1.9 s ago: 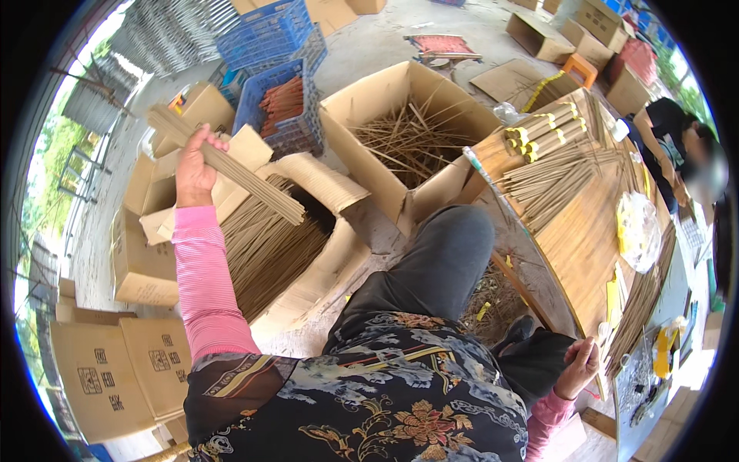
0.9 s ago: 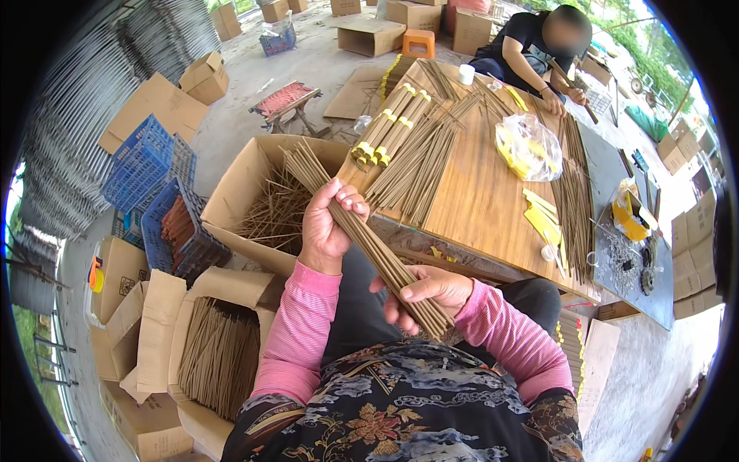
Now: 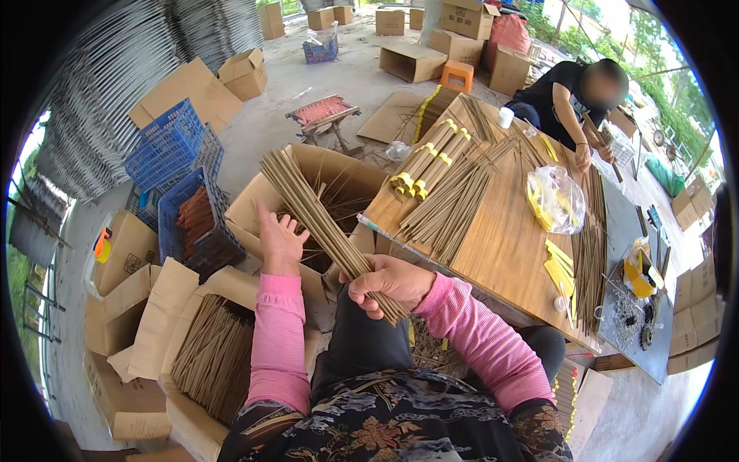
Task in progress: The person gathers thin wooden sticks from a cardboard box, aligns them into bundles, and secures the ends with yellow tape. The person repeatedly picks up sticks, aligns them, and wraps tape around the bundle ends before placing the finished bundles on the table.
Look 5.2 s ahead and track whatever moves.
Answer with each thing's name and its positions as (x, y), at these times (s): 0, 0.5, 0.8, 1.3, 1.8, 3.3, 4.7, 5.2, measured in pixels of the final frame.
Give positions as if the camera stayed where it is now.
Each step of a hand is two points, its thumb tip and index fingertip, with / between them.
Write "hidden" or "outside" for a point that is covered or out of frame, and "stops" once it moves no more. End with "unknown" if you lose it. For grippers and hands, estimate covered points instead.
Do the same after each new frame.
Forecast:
bundle of thin wooden sticks: (333, 237) (320, 253) (281, 206) (248, 161) (313, 213) (486, 175) (514, 227) (511, 236)
left hand: (259, 202)/(275, 215) (274, 195)/(290, 189) (224, 130)/(225, 146) (249, 115)/(245, 118) (276, 134)/(281, 144) (537, 146)/(533, 136) (555, 183)/(542, 193) (549, 178)/(532, 189)
right hand: (352, 290)/(349, 282) (361, 315)/(359, 301) (342, 289)/(349, 246) (371, 257)/(372, 244) (357, 280)/(356, 247) (466, 253)/(472, 245) (506, 262)/(501, 251) (504, 275)/(506, 265)

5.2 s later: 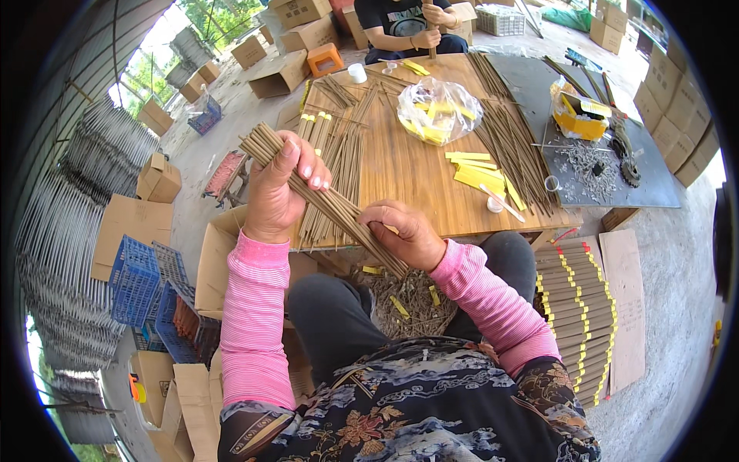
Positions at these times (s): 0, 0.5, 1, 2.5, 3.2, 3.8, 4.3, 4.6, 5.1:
bundle of thin wooden sticks: (327, 202) (302, 207) (310, 208) (350, 257) (290, 252) (292, 258) (296, 271) stops
left hand: (290, 141)/(293, 158) (248, 153)/(256, 170) (259, 160)/(279, 146) (325, 233)/(343, 205) (238, 225)/(260, 209) (277, 259)/(274, 239) (276, 265)/(277, 245) (283, 264)/(278, 243) (277, 275)/(282, 245)
right hand: (378, 229)/(364, 222) (391, 237)/(385, 222) (359, 284)/(365, 276) (395, 292)/(367, 303) (336, 297)/(333, 291) (325, 293)/(320, 292) (326, 294)/(318, 303) stops

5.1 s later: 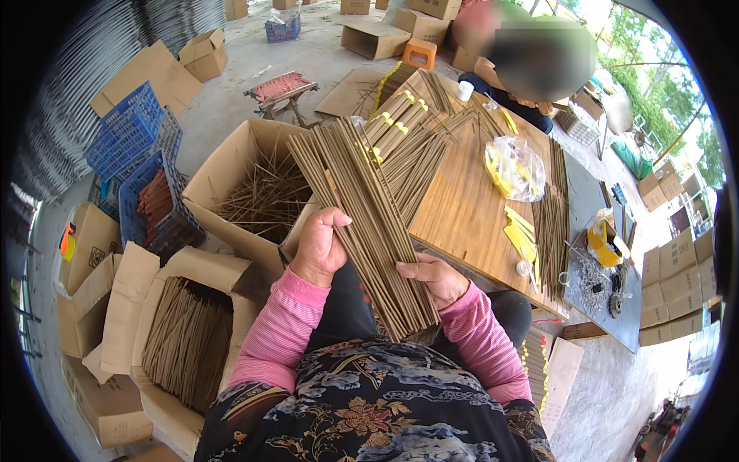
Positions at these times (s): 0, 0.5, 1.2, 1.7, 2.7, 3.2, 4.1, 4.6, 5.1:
bundle of thin wooden sticks: (366, 228) (375, 226) (458, 134) (479, 172) (449, 196) (453, 193) (448, 137) (463, 164) (422, 181)
left hand: (342, 217)/(362, 192) (363, 192)/(383, 182) (504, 161)/(494, 132) (506, 188)/(503, 183) (473, 182)/(468, 173) (469, 157)/(467, 164) (464, 130)/(457, 138) (491, 179)/(481, 183) (442, 166)/(435, 174)
right hand: (401, 264)/(374, 264) (393, 278)/(374, 275) (441, 208)/(460, 185) (455, 202)/(471, 181) (433, 253)/(435, 254) (432, 248)/(435, 252) (464, 251)/(468, 232) (443, 212)/(453, 199) (423, 238)/(429, 244)

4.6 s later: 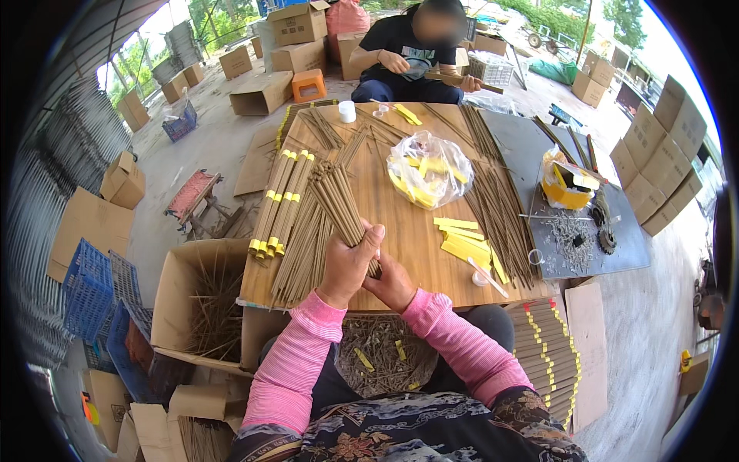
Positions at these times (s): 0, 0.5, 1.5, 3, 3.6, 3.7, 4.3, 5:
bundle of thin wooden sticks: (349, 222) (319, 259) (314, 283) (306, 271) (303, 275) (303, 275) (255, 271) (296, 270)
left hand: (380, 229)/(373, 238) (327, 238)/(325, 249) (306, 243)/(306, 247) (296, 244)/(302, 253) (288, 243)/(302, 260) (286, 243)/(301, 259) (231, 242)/(239, 254) (285, 238)/(292, 250)
right hand: (358, 277)/(364, 255) (351, 313)/(362, 313) (330, 334)/(335, 335) (338, 321)/(353, 316) (340, 302)/(350, 300) (340, 302)/(351, 300) (391, 279)/(398, 287) (325, 316)/(338, 316)

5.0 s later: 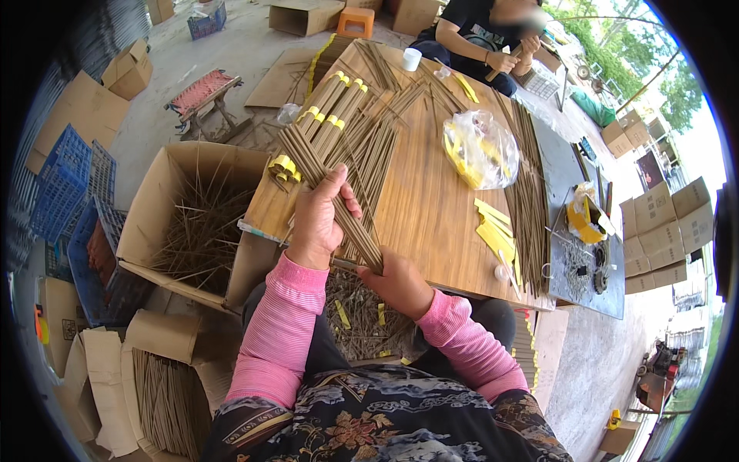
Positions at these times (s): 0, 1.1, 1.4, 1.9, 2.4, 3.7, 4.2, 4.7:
bundle of thin wooden sticks: (338, 208) (348, 231) (332, 221) (350, 224) (352, 226) (337, 209) (296, 202) (297, 199)
single thin wooden stick: hidden hidden hidden hidden hidden hidden (339, 244) (410, 201)
left hand: (340, 167)/(341, 184) (338, 167)/(337, 189) (319, 158)/(321, 178) (348, 175)/(346, 199) (344, 170)/(348, 192) (341, 172)/(346, 194) (274, 153)/(285, 174) (281, 152)/(285, 174)
right hand: (354, 269)/(367, 273) (353, 293)/(363, 299) (353, 291)/(367, 295) (352, 285)/(365, 290) (357, 294)/(379, 304) (367, 261)/(376, 258) (409, 301)/(411, 293) (409, 241)/(413, 240)

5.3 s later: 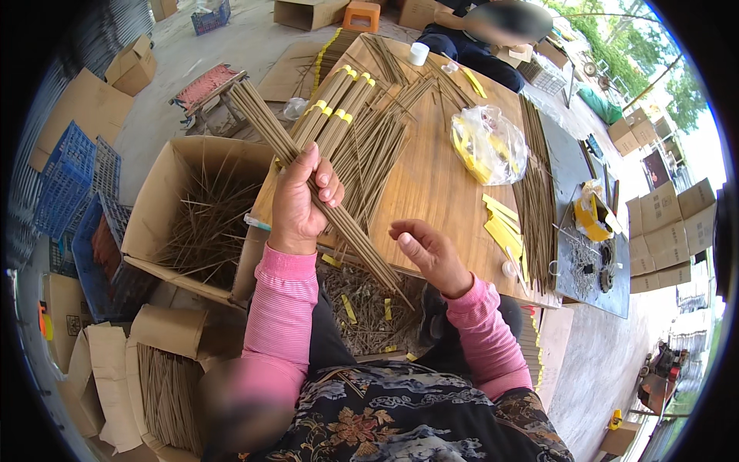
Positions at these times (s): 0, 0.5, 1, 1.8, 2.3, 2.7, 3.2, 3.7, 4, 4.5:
bundle of thin wooden sticks: (314, 187) (453, 166) (404, 173) (349, 196) (344, 199) (344, 198) (347, 202) (296, 195) (307, 196) (334, 200)
single thin wooden stick: hidden hidden hidden hidden hidden hidden hidden (399, 274) (427, 208) hidden
left hand: (308, 141)/(312, 167) (475, 189)/(457, 195) (441, 186)/(433, 205) (370, 180)/(371, 206) (356, 175)/(362, 202) (358, 175)/(365, 202) (352, 173)/(361, 196) (273, 152)/(285, 175) (295, 155)/(303, 182) (334, 165)/(338, 194)
right hand: (409, 233)/(395, 231) (476, 248)/(463, 249) (401, 281)/(401, 257) (366, 277)/(375, 276) (378, 261)/(392, 252) (380, 259)/(393, 253) (380, 262)/(390, 255) (454, 327)/(455, 321) (435, 248)/(439, 249) (368, 241)/(366, 249)

